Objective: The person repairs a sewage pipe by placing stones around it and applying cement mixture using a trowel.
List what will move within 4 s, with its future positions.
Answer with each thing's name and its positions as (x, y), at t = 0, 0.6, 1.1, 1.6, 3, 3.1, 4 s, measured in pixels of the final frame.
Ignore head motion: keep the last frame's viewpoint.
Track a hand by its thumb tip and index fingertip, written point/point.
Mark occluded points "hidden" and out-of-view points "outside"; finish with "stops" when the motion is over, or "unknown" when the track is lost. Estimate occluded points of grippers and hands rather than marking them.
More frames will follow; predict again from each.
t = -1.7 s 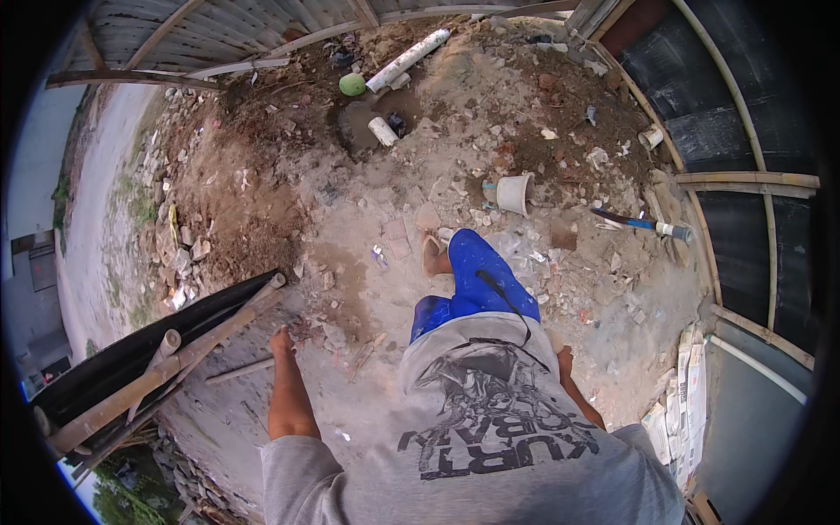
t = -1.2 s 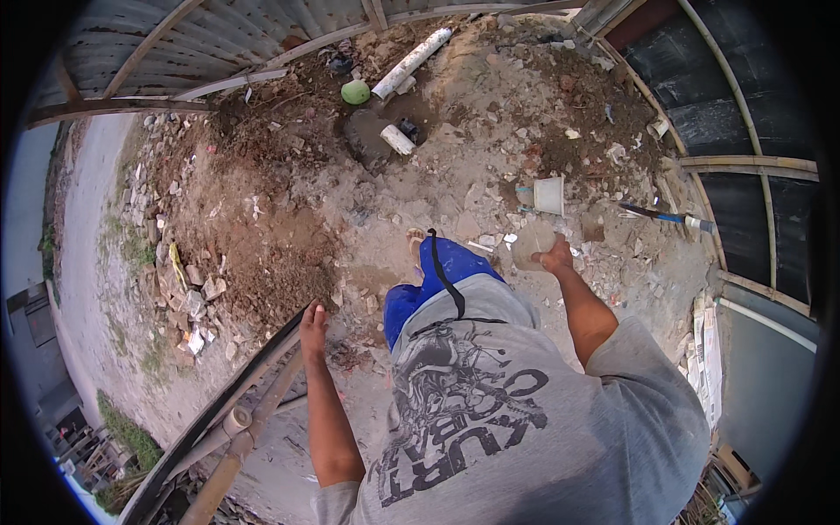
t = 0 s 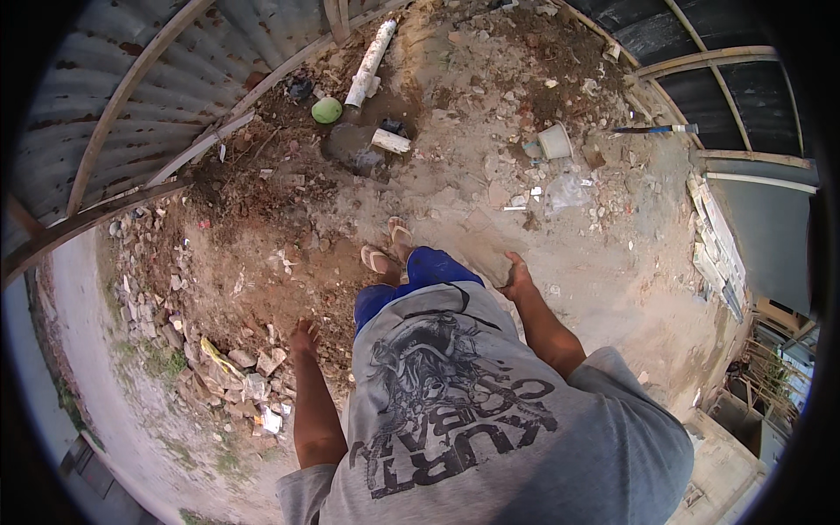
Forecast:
grey angular stone: (490, 260) (489, 265) (465, 245) (403, 232) (424, 68) (416, 69) (394, 100)
left hand: (302, 317)/(302, 316) (297, 307)/(298, 307) (258, 287)/(262, 293) (202, 162)/(202, 167) (381, 51)/(376, 56) (377, 57)/(373, 64) (347, 80)/(345, 95)
right hand: (508, 251)/(496, 252) (488, 271)/(514, 269) (458, 249)/(487, 249) (389, 230)/(416, 241) (422, 65)/(440, 73) (410, 69)/(429, 74) (380, 92)/(388, 91)

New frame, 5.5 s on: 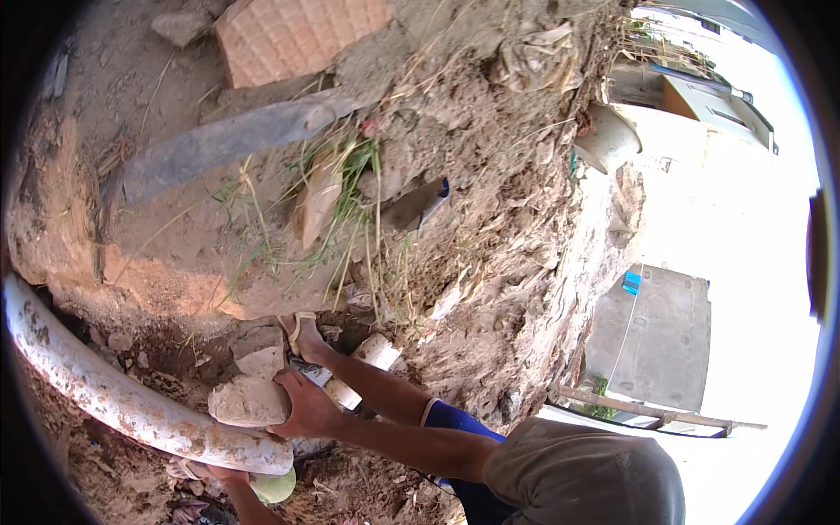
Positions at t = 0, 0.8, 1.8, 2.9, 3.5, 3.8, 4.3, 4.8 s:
grey angular stone: (260, 354) (260, 354) (264, 363) (244, 402) stops
left hand: (201, 442)/(216, 422) (197, 440)/(212, 420) (192, 445)/(205, 422) (198, 447)/(208, 426) (203, 462)/(202, 436) (200, 463)/(200, 436) (203, 460)/(200, 441) (198, 446)/(204, 427)
right hand: (280, 422)/(283, 372) (293, 371)/(294, 336) (285, 372)/(282, 331) (261, 419)/(253, 378) (258, 416)/(246, 378) (258, 413)/(247, 373) (259, 402)/(243, 373) (270, 395)/(262, 370)

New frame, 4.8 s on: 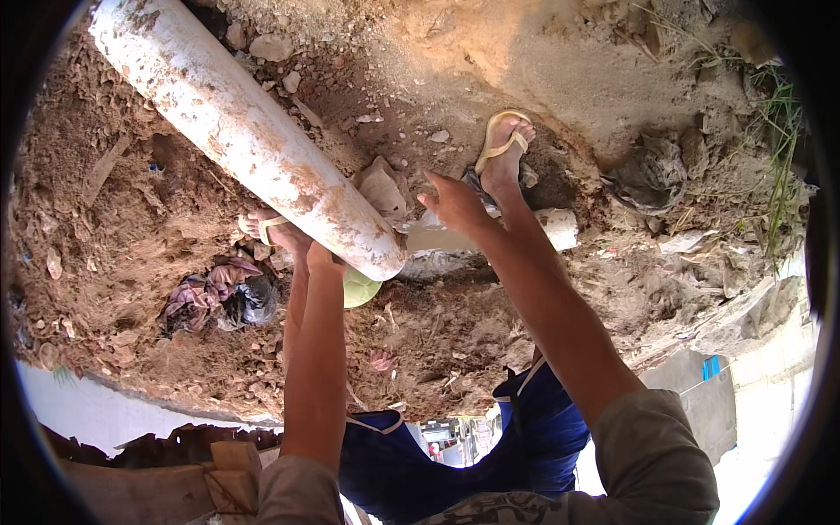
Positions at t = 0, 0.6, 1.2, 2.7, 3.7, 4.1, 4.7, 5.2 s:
left hand: (293, 213)/(314, 196) (277, 205)/(300, 185) (290, 263)/(284, 237) unknown
right hand: (419, 197)/(426, 168) (396, 200)/(410, 173) (496, 284)/(502, 249) (544, 339)/(553, 315) (534, 336)/(542, 309) (528, 325)/(537, 297) unknown

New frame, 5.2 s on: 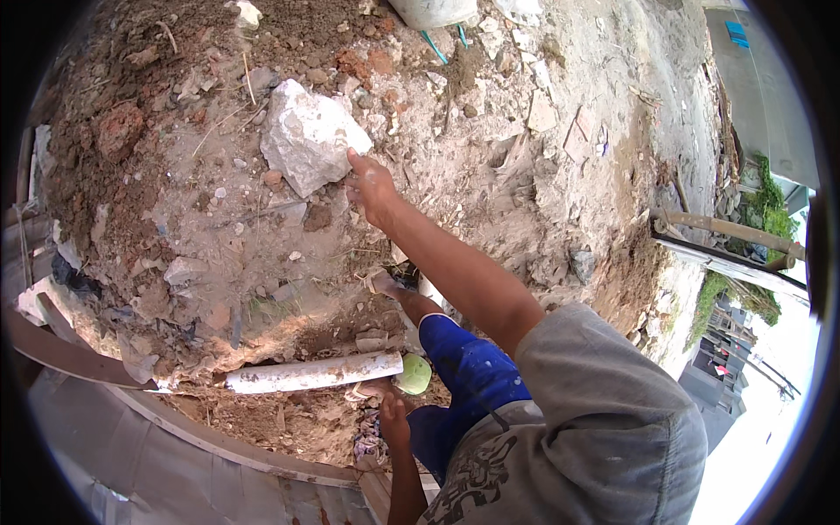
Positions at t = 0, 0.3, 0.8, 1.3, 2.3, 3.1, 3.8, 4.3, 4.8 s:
large white rock: (310, 136) (308, 140) (308, 140) (308, 140) (297, 132) outside outside hidden hidden
small cream-colored stone: (245, 14) (245, 14) (245, 14) (245, 14) (245, 14) (245, 14) (244, 11) (346, 267) (374, 344)
left hand: (400, 403)/(389, 396) (375, 417)/(369, 410) (362, 407)/(356, 399) (368, 410)/(357, 403) (371, 422)/(361, 414) (386, 451)/(382, 445) (400, 443)/(398, 438) (410, 436)/(407, 433) (412, 429)/(409, 430)
right hand: (356, 149)/(357, 156) (435, 190)/(430, 191) (490, 181)/(481, 183) (405, 165)/(393, 174) (324, 132)/(332, 129) (250, 17)/(255, 31) (265, 0)/(266, 4) (374, 271)/(371, 260) (392, 346)/(388, 333)

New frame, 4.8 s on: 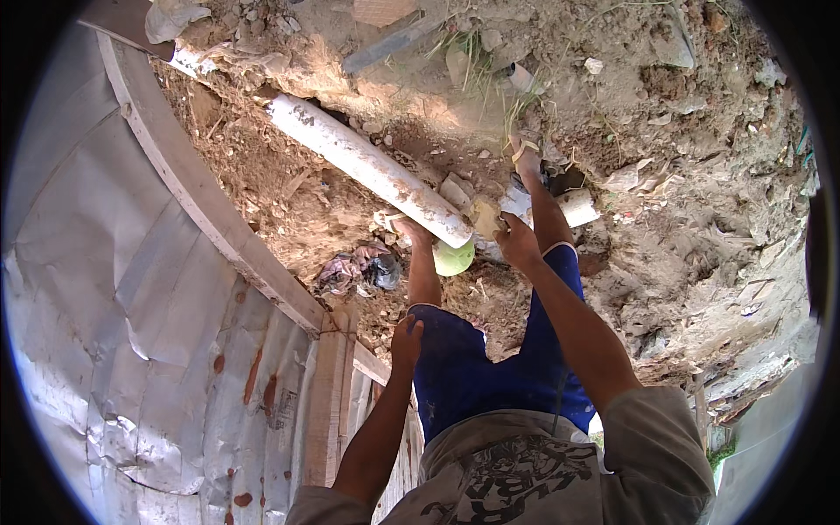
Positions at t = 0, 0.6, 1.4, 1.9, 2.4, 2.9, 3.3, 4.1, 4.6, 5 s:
small cream-colored stone: (484, 217) (373, 137) (338, 122) hidden hidden hidden hidden hidden hidden hidden
left hand: (422, 323)/(413, 317) (414, 316)/(399, 313) (418, 316)/(404, 314) (419, 316)/(404, 314) (421, 313)/(406, 311) (423, 316)/(410, 312) (425, 317)/(411, 311) (464, 278)/(458, 274) (440, 266)/(454, 266) (444, 262)/(461, 267)
right hand: (496, 236)/(502, 218) (390, 147)/(390, 132) (351, 120)/(353, 110) (352, 125)/(351, 113) (369, 133)/(363, 114) (476, 241)/(472, 221) (473, 226)/(472, 208) (480, 224)/(483, 210) (487, 218)/(492, 202) (489, 215)/(493, 199)

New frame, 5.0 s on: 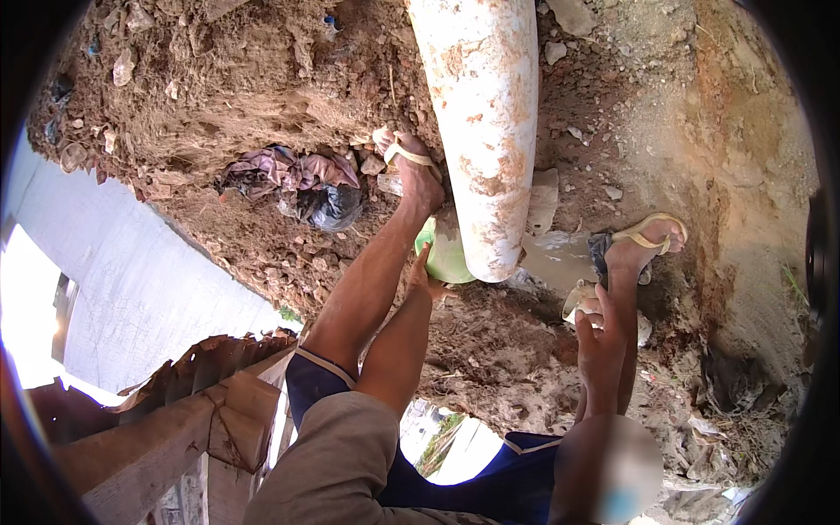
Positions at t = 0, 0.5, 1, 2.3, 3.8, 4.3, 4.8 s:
long muddy white PVC pipe: (482, 112) (482, 112) (482, 112) (482, 112) (482, 112) (482, 112) (469, 98)
green plastic scoop: (445, 252) (458, 262) (445, 253) (464, 321) hidden hidden hidden
small muddy stone fragment: (580, 302) (583, 300) (583, 297) (578, 306) (671, 495) (549, 281) hidden
left hand: (429, 243)/(440, 252) (431, 260)/(449, 264) (410, 250)/(444, 246) (439, 323)/(439, 313) outside/(647, 524) (432, 218)/(439, 212) (407, 160)/(449, 152)
right hand: (581, 315)/(597, 288) (577, 316)/(595, 289) (568, 318)/(587, 291) (572, 310)/(592, 289) (639, 484)/(659, 465) (552, 282)/(564, 263) (537, 215)/(555, 192)

